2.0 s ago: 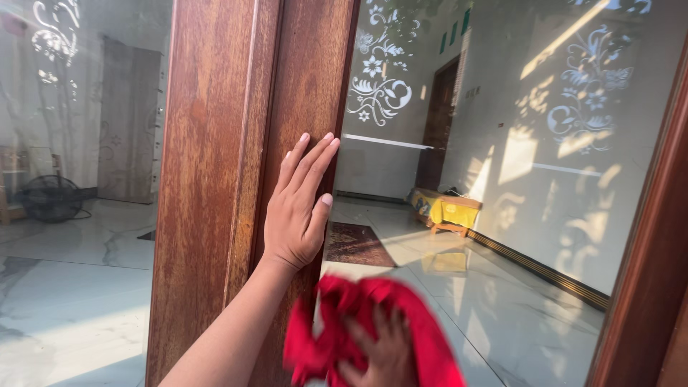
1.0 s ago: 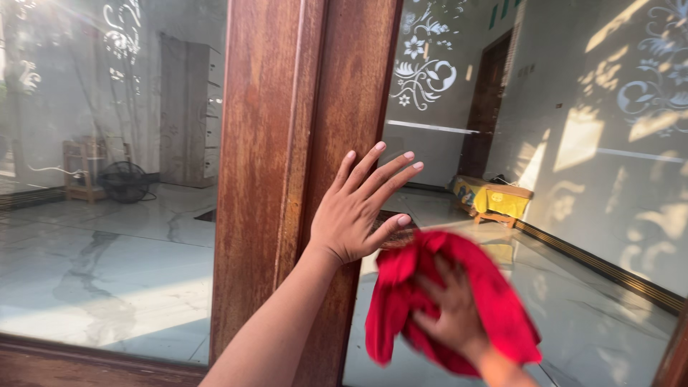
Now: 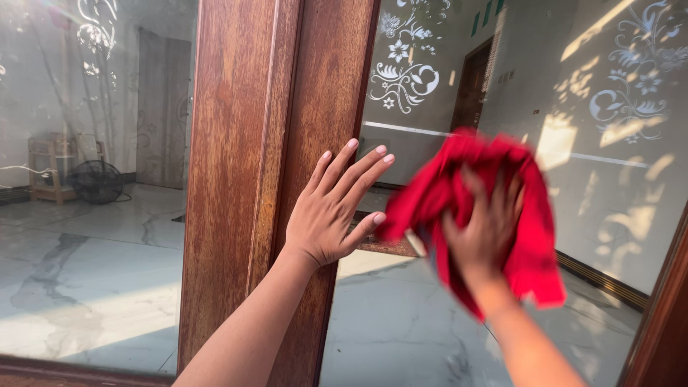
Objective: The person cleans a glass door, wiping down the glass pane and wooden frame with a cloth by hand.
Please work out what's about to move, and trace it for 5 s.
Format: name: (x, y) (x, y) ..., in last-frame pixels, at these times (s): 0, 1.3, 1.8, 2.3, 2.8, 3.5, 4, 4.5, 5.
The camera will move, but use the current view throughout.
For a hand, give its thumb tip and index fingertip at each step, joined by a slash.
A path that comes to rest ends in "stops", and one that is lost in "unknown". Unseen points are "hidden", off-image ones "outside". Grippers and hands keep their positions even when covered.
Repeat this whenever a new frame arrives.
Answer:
red cloth: (482, 215) (399, 272) (443, 214) (529, 316) (595, 210) (515, 201) (524, 367) (568, 274) (496, 343)
left hand: (388, 215)/(387, 156) (377, 205)/(351, 139) (384, 203)/(377, 146) (409, 242)/(425, 186) (404, 247)/(419, 190) (403, 258)/(419, 205) (411, 321)/(434, 275) (410, 314)/(421, 258) (409, 311)/(416, 253)
right hand: (446, 211)/(468, 173) (349, 274)/(369, 234) (411, 228)/(419, 186) (499, 289)/(524, 267) (551, 190)/(609, 170) (480, 193)/(517, 159) (478, 347)/(519, 329) (528, 260)/(565, 233) (472, 321)/(502, 302)

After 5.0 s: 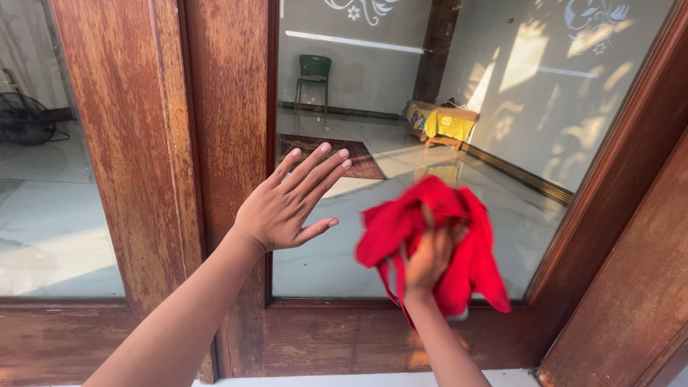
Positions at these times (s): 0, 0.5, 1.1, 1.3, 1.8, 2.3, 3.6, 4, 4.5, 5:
red cloth: (433, 245) (451, 183) (369, 120) (352, 233) (429, 103) outside outside outside outside outside
left hand: (339, 219)/(345, 160) (335, 220)/(339, 158) (312, 196)/(281, 130) (312, 205)/(279, 139) (312, 176)/(322, 131) outside outside outside outside outside
right hand: (413, 229)/(440, 208) (413, 178)/(437, 148) (332, 144)/(328, 91) (307, 250)/(313, 206) (401, 126)/(409, 72) (377, 0)/outside outside outside outside outside

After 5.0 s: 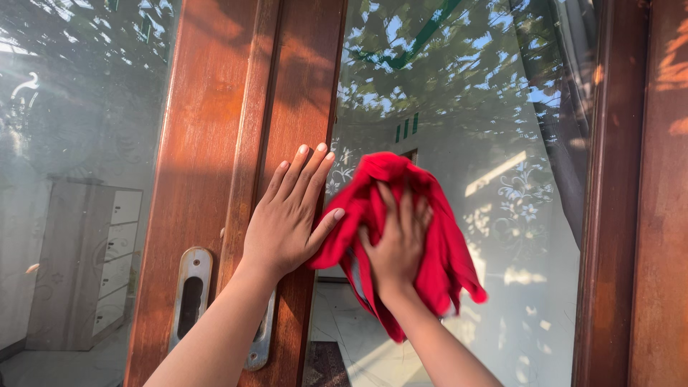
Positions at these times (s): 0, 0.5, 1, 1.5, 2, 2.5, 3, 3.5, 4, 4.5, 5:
red cloth: (398, 239) (391, 192) (369, 248) (410, 176) (366, 247) (449, 208) (381, 225) (474, 257) (448, 162) (395, 282) (525, 234)
left hand: (342, 209)/(325, 153) (347, 207)/(332, 150) (342, 212)/(336, 161) (340, 211)/(341, 157) (341, 208)/(339, 156) (341, 210)/(343, 158) (341, 207)/(341, 156) (339, 207)/(341, 157) (341, 210)/(345, 160) (343, 213)/(349, 162) (345, 221)/(351, 170)
right hand: (369, 224)/(392, 188) (349, 186)/(362, 145) (328, 247)/(345, 205) (381, 167)/(400, 135) (334, 239)/(350, 198) (422, 185)/(449, 164) (341, 208)/(359, 171) (434, 221)/(471, 201) (421, 146)/(445, 124) (361, 265)/(386, 234) (486, 210)/(516, 189)

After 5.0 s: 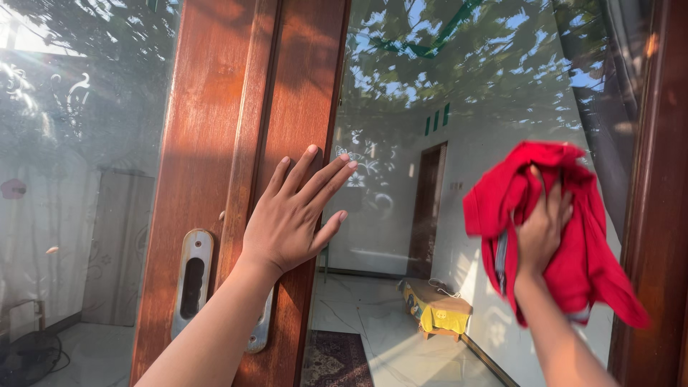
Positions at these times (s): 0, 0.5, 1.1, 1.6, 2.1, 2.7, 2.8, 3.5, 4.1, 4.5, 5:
red cloth: (548, 231) (434, 234) (490, 293) (606, 285) (557, 269) (453, 287) (545, 280) (383, 341) (404, 309) (414, 300) (398, 317)
left hand: (346, 213)/(352, 161) (353, 230)/(363, 177) (506, 282)/(535, 233) (530, 273)/(564, 221) (623, 315)/(674, 276) (586, 331)/(635, 297) (558, 312)/(603, 273) (359, 278)/(360, 221) (355, 283)/(381, 249) (356, 285)/(378, 252) (353, 290)/(373, 253)
right hand: (505, 204)/(540, 182) (409, 228)/(422, 189) (450, 267)/(479, 231) (547, 265)/(587, 229) (525, 252)/(542, 221) (446, 296)/(451, 262) (497, 270)/(526, 235) (361, 331)/(374, 290) (353, 305)/(375, 246) (365, 303)/(383, 242) (346, 322)/(371, 253)

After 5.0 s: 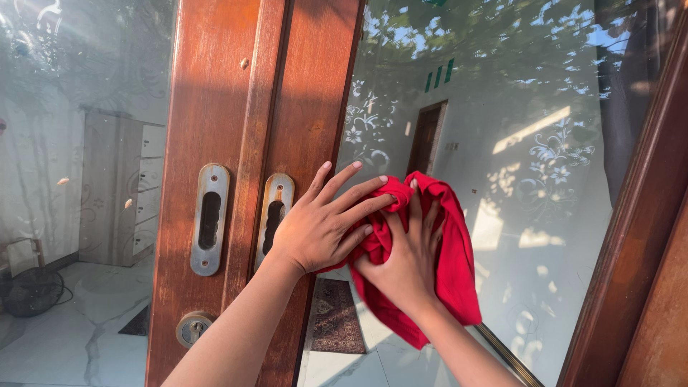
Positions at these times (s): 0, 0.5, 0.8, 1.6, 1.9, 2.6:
red cloth: (409, 256) (393, 275) (372, 288) (423, 240) (402, 230) (400, 236)
left hand: (369, 229)/(390, 195) (376, 234)/(380, 178) (375, 233)/(382, 178) (366, 200)/(375, 165) (363, 199)/(362, 160) (370, 233)/(376, 189)
right hand: (358, 259)/(386, 196) (341, 275)/(364, 231) (341, 296)/(350, 249) (385, 230)/(412, 194) (353, 232)/(370, 176) (366, 215)/(397, 178)

